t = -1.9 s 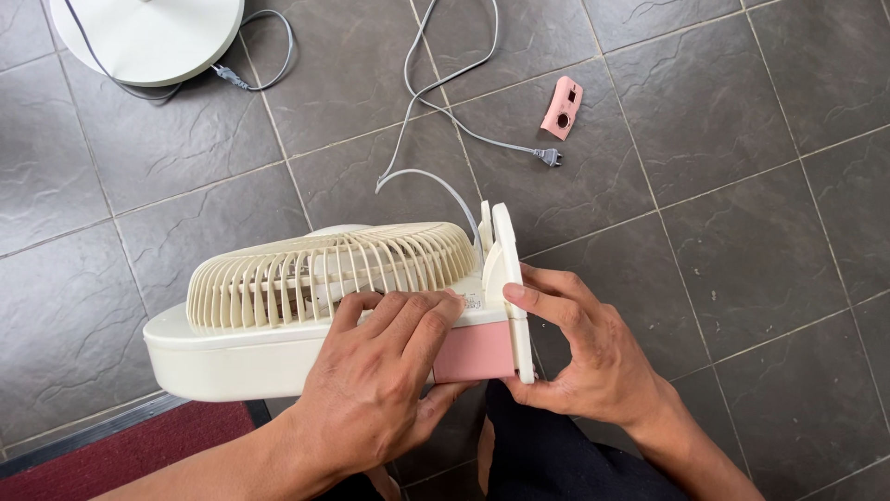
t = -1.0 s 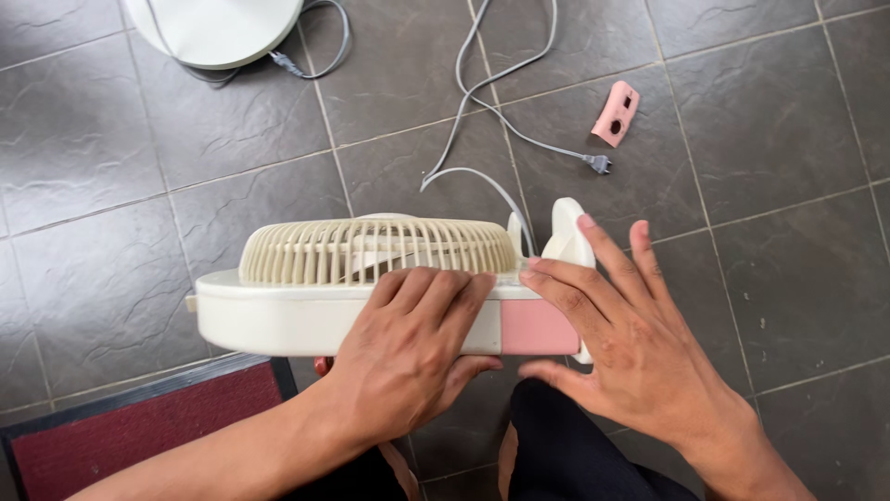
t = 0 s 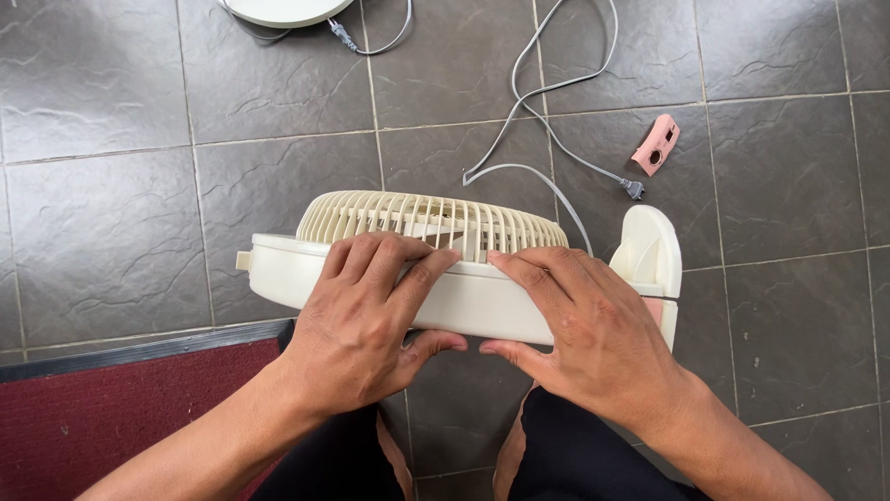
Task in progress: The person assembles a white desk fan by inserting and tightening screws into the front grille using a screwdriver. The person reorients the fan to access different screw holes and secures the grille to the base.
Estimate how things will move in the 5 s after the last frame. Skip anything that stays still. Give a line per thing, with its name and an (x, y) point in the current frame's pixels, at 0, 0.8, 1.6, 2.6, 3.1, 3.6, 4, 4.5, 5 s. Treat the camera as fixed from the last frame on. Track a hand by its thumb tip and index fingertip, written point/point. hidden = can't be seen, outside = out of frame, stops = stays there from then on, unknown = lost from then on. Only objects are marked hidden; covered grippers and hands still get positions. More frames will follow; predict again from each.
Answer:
white desk fan: (445, 271) (438, 270) (449, 255) (420, 191) (421, 200) stops
left hand: (463, 346)/(448, 249) (397, 348)/(376, 248) (374, 319)/(380, 234) (369, 306)/(384, 294) (376, 324)/(381, 309) (321, 292)/(303, 278) (321, 289)/(303, 283) (317, 288)/(304, 282) (304, 297)/(298, 288)
right hand: (486, 356)/(493, 257) (494, 354)/(503, 261) (522, 341)/(519, 255) (502, 324)/(477, 302) (495, 317)/(479, 303) (488, 320)/(476, 302) (489, 323)/(478, 302) (491, 324)/(479, 302) (495, 331)/(480, 301)

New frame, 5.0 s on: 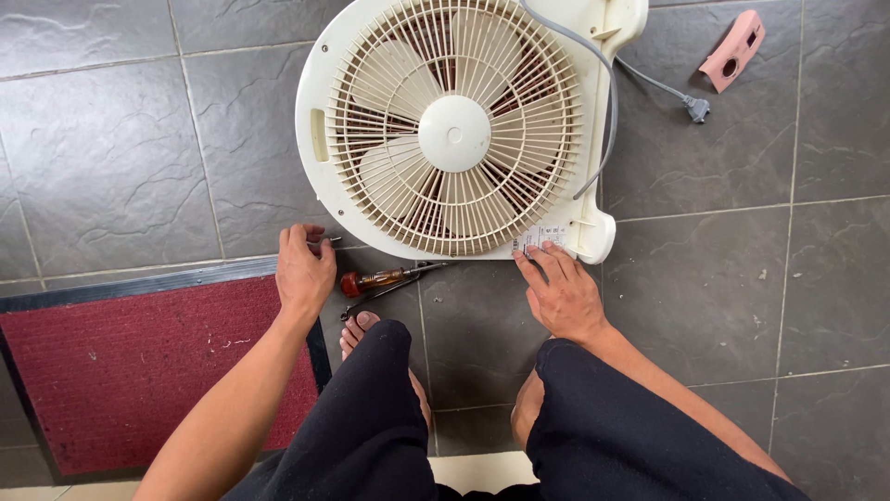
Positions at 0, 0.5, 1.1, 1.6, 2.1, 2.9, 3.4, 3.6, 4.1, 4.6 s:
left hand: (324, 241)/(317, 231) (340, 230)/(335, 217) (444, 280)/(443, 272) (502, 356)/(533, 342) (490, 335)/(492, 329) (451, 275)/(451, 269) (455, 269)/(463, 266) (456, 270)/(462, 265) (456, 269)/(463, 265) (454, 268)/(449, 266)
right hand: (531, 285)/(517, 253) (532, 286)/(518, 254) (534, 286)/(520, 252) (541, 290)/(521, 250) (543, 296)/(523, 255) (544, 292)/(524, 254) (543, 291)/(523, 253) (543, 291)/(525, 254) (542, 297)/(523, 259) (476, 288)/(469, 267)

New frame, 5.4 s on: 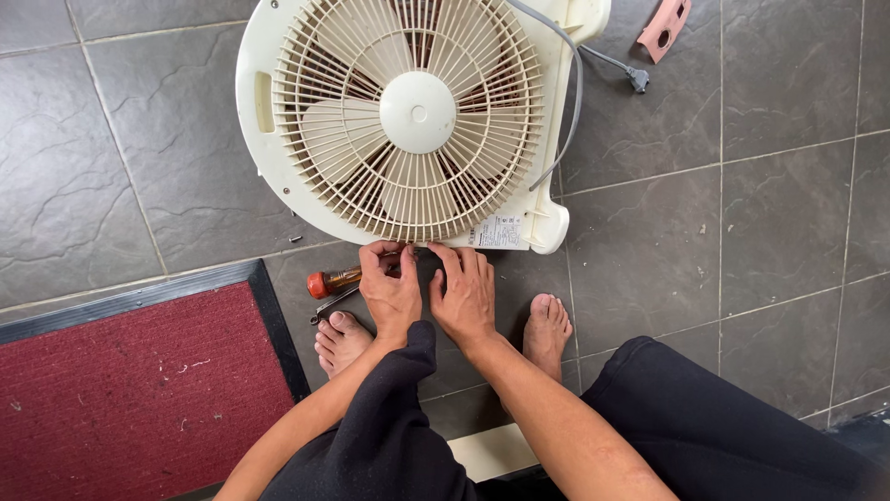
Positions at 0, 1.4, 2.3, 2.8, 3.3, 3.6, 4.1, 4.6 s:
white desk fan: (414, 116) (414, 116) (414, 116) (421, 118) (423, 110) (416, 116) (394, 119) (402, 117)
orange-handled screwdriver: (343, 278) (343, 278) (343, 278) (343, 278) (383, 292) (408, 301) (452, 317) (487, 265)
left hand: (407, 246)/(393, 245) (410, 248)/(392, 248) (410, 245)/(392, 246) (383, 267)/(365, 266) (438, 222)/(445, 171) (435, 242)/(453, 168) (427, 248)/(465, 159) (434, 237)/(471, 153)
right hand: (436, 276)/(434, 242) (439, 279)/(436, 241) (440, 281)/(437, 241) (461, 270)/(466, 234) (404, 331)/(381, 303) (321, 313)/(312, 278) (447, 323)/(456, 307) (486, 283)/(496, 268)

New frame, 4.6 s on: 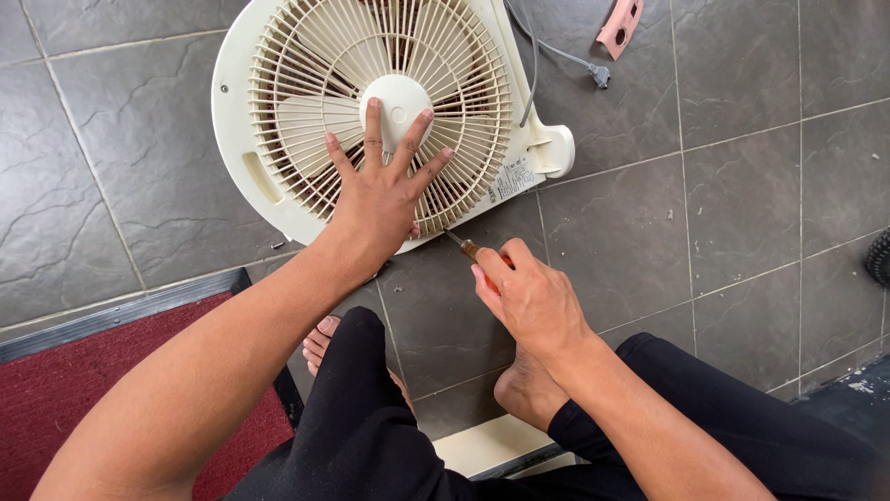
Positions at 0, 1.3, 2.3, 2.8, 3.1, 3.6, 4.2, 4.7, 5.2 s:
orange-handled screwdriver: (476, 256) (462, 241) (457, 234) (458, 232) (469, 224) (464, 227) (471, 232) (483, 226) (482, 225)
left hand: (418, 235)/(453, 151) (421, 234)/(454, 154) (421, 225)/(452, 152) (420, 216)/(452, 150) (424, 211)/(454, 144) (424, 222)/(452, 149) (427, 210)/(454, 149) (426, 211)/(454, 147) (433, 223)/(453, 148)
right hand: (476, 274)/(484, 259) (465, 261)/(462, 245) (482, 265)/(474, 253) (486, 269)/(467, 245) (493, 243)/(498, 227) (489, 255)/(480, 239) (493, 264)/(480, 217) (490, 229)/(512, 203) (488, 261)/(485, 234)

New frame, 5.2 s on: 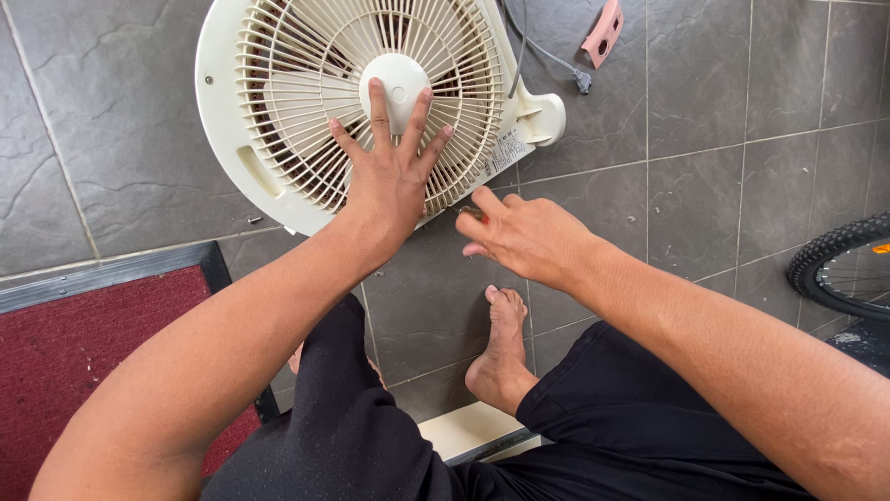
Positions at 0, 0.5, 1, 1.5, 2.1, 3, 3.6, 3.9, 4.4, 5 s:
left hand: (421, 208)/(447, 133) (414, 189)/(450, 127) (420, 204)/(449, 135) (420, 210)/(449, 130) (419, 208)/(446, 132) (424, 209)/(447, 131) (414, 199)/(444, 132) stops
right hand: (479, 249)/(478, 222) (468, 214)/(495, 202) (496, 247)/(487, 234) (485, 226)/(484, 209) (489, 243)/(483, 232) (481, 248)/(464, 225) (511, 239)/(479, 212) (494, 244)/(479, 214) (479, 231)/(486, 210) (494, 223)/(486, 211)

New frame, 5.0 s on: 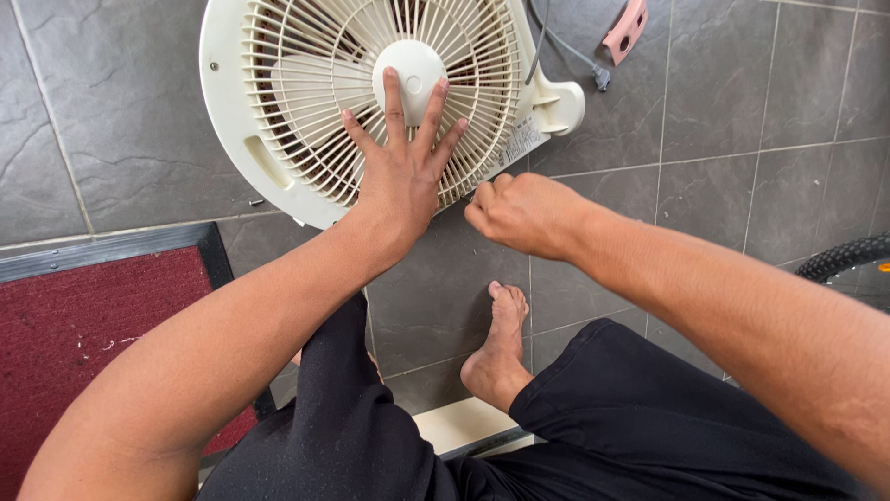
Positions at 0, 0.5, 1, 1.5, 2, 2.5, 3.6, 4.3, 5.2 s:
left hand: (424, 187)/(459, 124) (420, 187)/(457, 122) (434, 204)/(460, 124) (427, 191)/(458, 125) (425, 188)/(458, 124) (423, 189)/(457, 125) (417, 194)/(452, 125) (420, 191)/(454, 128) (435, 211)/(458, 126)
right hand: (502, 220)/(495, 207) (481, 213)/(494, 203) (487, 225)/(471, 210) (512, 223)/(498, 208) (490, 230)/(494, 208) (494, 234)/(482, 183) (508, 247)/(485, 219) (472, 209)/(468, 204) (498, 232)/(488, 217)

